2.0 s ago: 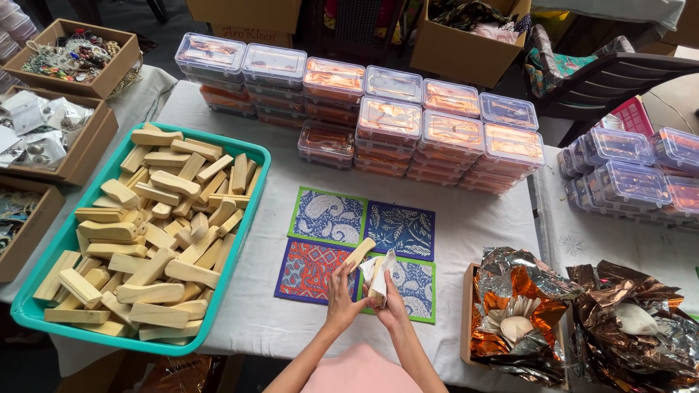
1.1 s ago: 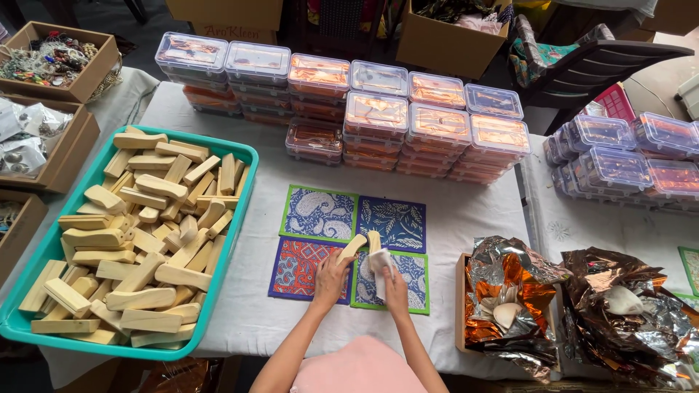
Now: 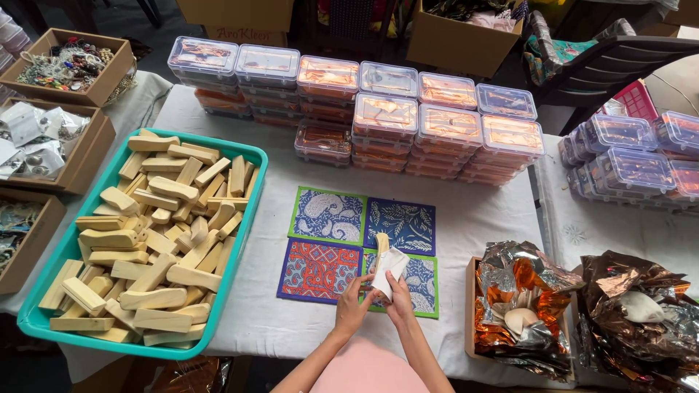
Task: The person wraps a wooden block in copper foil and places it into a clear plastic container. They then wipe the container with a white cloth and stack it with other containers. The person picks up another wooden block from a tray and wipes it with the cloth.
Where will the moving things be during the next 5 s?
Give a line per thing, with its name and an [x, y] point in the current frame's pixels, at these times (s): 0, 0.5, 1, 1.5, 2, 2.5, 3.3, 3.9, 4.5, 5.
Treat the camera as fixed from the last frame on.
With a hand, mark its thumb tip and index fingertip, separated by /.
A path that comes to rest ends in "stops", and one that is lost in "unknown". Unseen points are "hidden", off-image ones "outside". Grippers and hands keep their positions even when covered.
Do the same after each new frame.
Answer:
white cloth: [389, 271] [373, 273] [362, 260] [321, 261] [265, 252] stops
pale curved wooden block: [371, 259] [362, 255] [364, 247] [360, 258] [360, 258] [361, 256] [360, 252] [370, 251] [364, 260] [367, 264]
pale wooden block: [382, 243] [382, 243] [382, 243] [382, 243] [378, 249] [379, 250] [369, 250] [372, 256] [365, 265] [368, 270]
left hand: [380, 294]/[371, 276] [362, 280]/[354, 260] [370, 280]/[364, 266] [307, 267]/[302, 257] [316, 271]/[310, 261] [365, 276]/[358, 259] [364, 267]/[355, 257] [365, 269]/[358, 245] [355, 273]/[361, 251] [354, 275]/[365, 256]
right hand: [389, 271]/[381, 263] [379, 275]/[379, 262] [378, 270]/[368, 260] [380, 274]/[371, 262] [381, 272]/[379, 259] [374, 267]/[375, 257] [375, 265]/[375, 254] [378, 270]/[384, 256] [372, 269]/[368, 250] [377, 277]/[375, 257]

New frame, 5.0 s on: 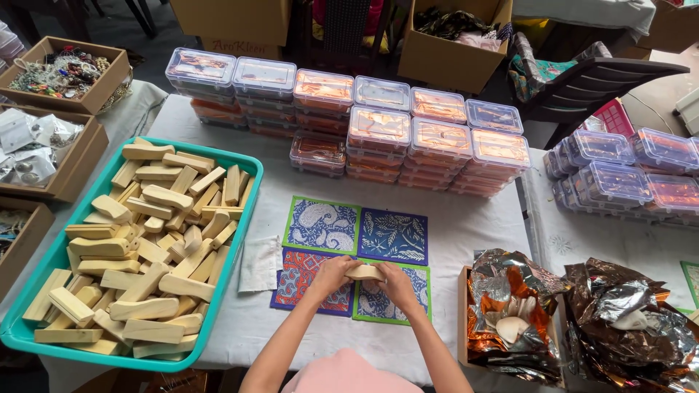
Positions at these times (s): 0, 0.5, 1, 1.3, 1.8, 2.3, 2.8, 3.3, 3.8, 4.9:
copper and silver foil sheet: hidden hidden hidden hidden hidden hidden hidden [528, 272] [534, 284] [511, 281]
left hand: [350, 281]/[362, 262] [348, 279]/[356, 259] [347, 276]/[355, 255] [347, 274]/[355, 255] [338, 285]/[329, 252] [298, 300]/[302, 293] [318, 298]/[319, 291] [441, 321]/[443, 314] [508, 321]/[508, 316] [485, 296]/[476, 276]
right hand: [373, 283]/[371, 263] [373, 280]/[372, 261] [374, 278]/[373, 259] [373, 278]/[373, 259] [381, 287]/[390, 257] [386, 307]/[390, 293] [414, 319]/[419, 301] [540, 319]/[542, 309] [529, 326]/[537, 324] [524, 326]/[545, 309]

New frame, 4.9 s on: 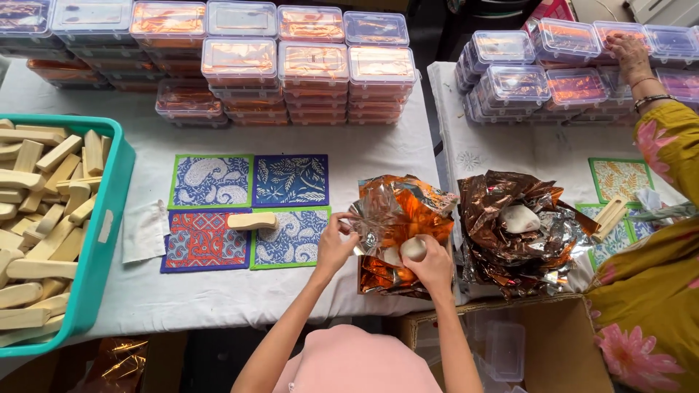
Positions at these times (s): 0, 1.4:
copper and silver foil sheet: [378, 215] [220, 240]
left hand: [355, 234]/[348, 215] [219, 245]/[220, 241]
right hand: [403, 256]/[423, 237] [233, 263]/[232, 241]

